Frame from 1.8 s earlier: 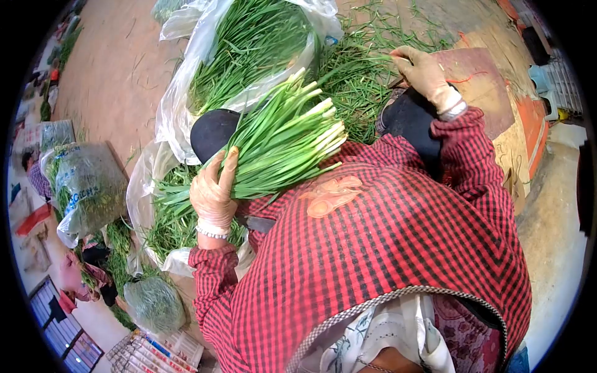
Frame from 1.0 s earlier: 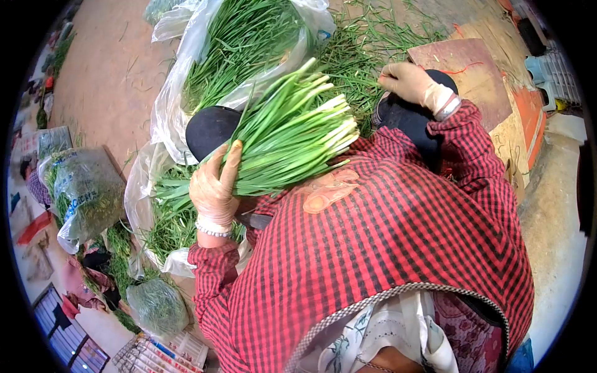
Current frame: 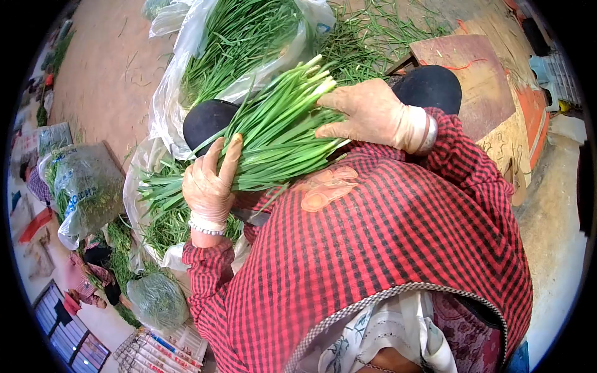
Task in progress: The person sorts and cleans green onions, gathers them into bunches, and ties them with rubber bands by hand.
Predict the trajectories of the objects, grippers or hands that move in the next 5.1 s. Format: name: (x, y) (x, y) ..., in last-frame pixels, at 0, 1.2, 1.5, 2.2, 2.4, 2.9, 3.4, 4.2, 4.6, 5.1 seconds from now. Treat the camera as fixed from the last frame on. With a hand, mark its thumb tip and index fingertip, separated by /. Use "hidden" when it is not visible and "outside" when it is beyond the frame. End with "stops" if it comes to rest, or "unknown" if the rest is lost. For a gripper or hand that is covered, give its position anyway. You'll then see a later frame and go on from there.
bunch of green onions: (266, 140) (247, 137) (248, 134) (236, 122) (201, 92) (250, 97) (303, 115) (228, 98) (227, 98) (250, 93)
left hand: (222, 172)/(236, 135) (213, 169)/(202, 144) (204, 170)/(199, 140) (210, 162)/(184, 135) (220, 158)/(208, 139) (271, 155)/(265, 131) (299, 176)/(301, 143) (246, 157)/(243, 141) (249, 164)/(244, 147) (268, 162)/(256, 132)
right hand: (321, 132)/(323, 107) (413, 106)/(414, 101) (352, 95)/(347, 83) (405, 89)/(404, 89) (361, 104)/(354, 73) (290, 67)/(267, 13) outside/(280, 8) (333, 29)/(325, 8) (327, 22)/(329, 18) (279, 21)/(285, 5)

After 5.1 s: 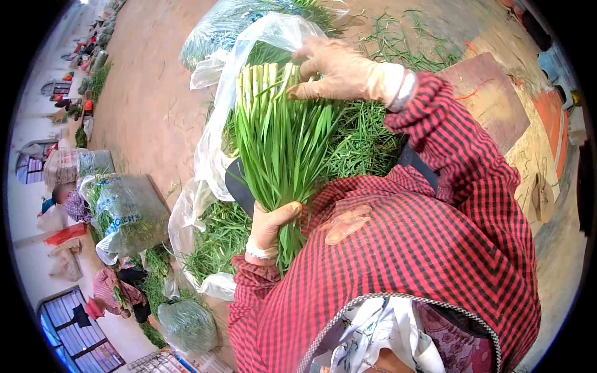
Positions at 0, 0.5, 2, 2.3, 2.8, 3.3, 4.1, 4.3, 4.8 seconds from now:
bunch of green onions: (282, 149) (294, 148) (344, 74) (381, 85) (313, 155) (326, 173) (320, 153) (305, 100) (522, 57)
left hand: (297, 204)/(288, 180) (307, 204)/(300, 181) (371, 138)/(320, 89) (293, 114)/(302, 105) (279, 124)/(287, 96) (296, 133)/(300, 99) (276, 105)/(268, 78) (280, 59)/(261, 24) (228, 94)/(230, 83)
right hand: (298, 91)/(301, 74) (333, 90)/(333, 84) (334, 80)/(324, 74) (381, 97)/(360, 85) (325, 197)/(325, 132) (308, 126)/(318, 124) (334, 95)/(328, 34) (287, 141)/(288, 40) (537, 56)/(517, 17)

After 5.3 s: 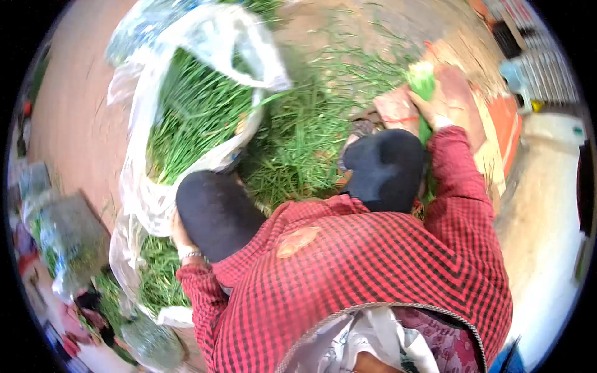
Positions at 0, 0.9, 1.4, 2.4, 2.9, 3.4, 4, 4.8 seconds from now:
bunch of green onions: (424, 103) hidden hidden hidden hidden (413, 199) stops
bunch of green onions: hidden hidden (170, 173) (176, 153) (171, 200) (183, 191) (174, 68) (81, 253)
left hand: (177, 209)/(182, 201) (135, 178)/(124, 183) (150, 195)/(152, 204) (158, 210)/(161, 208) (159, 213)/(159, 197) (161, 201)/(158, 186) (154, 175)/(163, 180) (30, 249)/(28, 242)
right hand: (412, 93)/(432, 78) (145, 134)/(144, 119) (170, 183)/(157, 167) (172, 146)/(168, 130) (168, 190)/(170, 180) (204, 166)/(178, 151) (191, 104)/(185, 75) (118, 238)/(27, 187)

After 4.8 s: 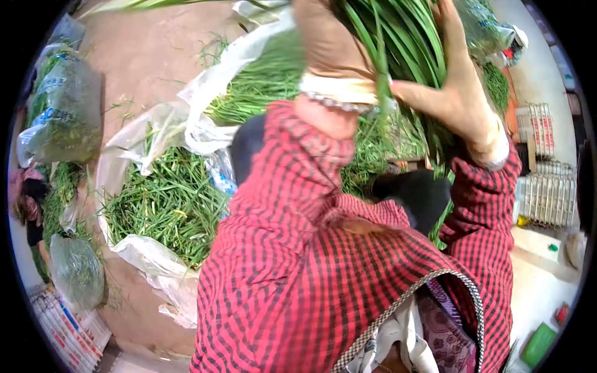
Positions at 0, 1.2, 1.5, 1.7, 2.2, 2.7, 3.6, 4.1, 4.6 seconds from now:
bunch of green onions: (401, 51) (388, 140) (399, 142) (403, 150) (419, 168) (402, 136) (337, 185) (319, 184) (343, 208)
left hand: outside (411, 157)/(418, 161) (399, 160)/(408, 172) (392, 143)/(409, 170) (422, 185)/(422, 189) (366, 210)/(367, 181) (320, 246)/(321, 226) (311, 245)/(313, 223) (338, 255)/(337, 227)
right hand: (398, 83)/outside (409, 153)/(408, 139) (421, 153)/(420, 150) (417, 163)/(418, 156) (434, 197)/(417, 189) (487, 152)/(466, 128) (415, 165)/(412, 143) (428, 136)/(421, 128) (342, 211)/(329, 200)

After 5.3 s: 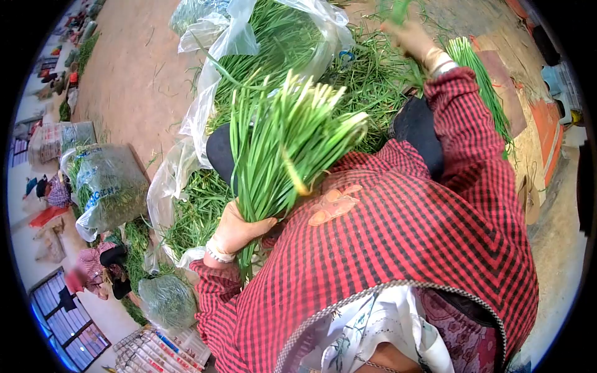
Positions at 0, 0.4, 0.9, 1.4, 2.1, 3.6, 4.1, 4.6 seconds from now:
bunch of green onions: (278, 154) (278, 151) (284, 155) (279, 158) (284, 167) (284, 181) (287, 166) (291, 168)
left hand: (275, 221)/(273, 201) (280, 211)/(276, 193) (282, 217)/(279, 202) (272, 218)/(271, 203) (255, 226)/(256, 186) (244, 206)/(260, 174) (241, 214)/(252, 173) (248, 208)/(259, 170)
right hand: (377, 25)/(383, 32) (320, 113)/(318, 106) (327, 120)/(340, 116) (332, 139)/(328, 134) (296, 126)/(308, 119) (287, 109)/(287, 117) (354, 92)/(352, 83) (376, 63)/(374, 70)

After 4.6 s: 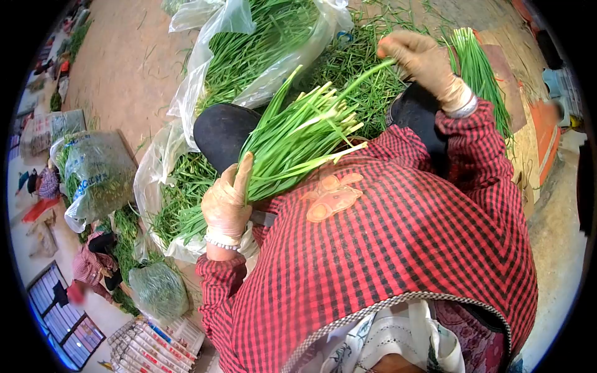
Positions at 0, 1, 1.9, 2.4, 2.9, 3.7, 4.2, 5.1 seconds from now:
bunch of green onions: (285, 151) (288, 157) (298, 152) (287, 129) (292, 135) (298, 140) (288, 126) (280, 128)
left hand: (238, 194)/(250, 153) (237, 193)/(252, 160) (257, 189)/(257, 151) (280, 200)/(276, 174) (286, 210)/(280, 176) (284, 211)/(284, 181) (288, 199)/(294, 169) (289, 193)/(284, 171)
right hand: (383, 43)/(379, 50) (387, 44)/(396, 30) (365, 44)/(362, 55) (415, 47)/(411, 33) (361, 24)/(357, 29) (386, 30)/(382, 30) (341, 56)/(339, 47) (337, 72)/(343, 77)

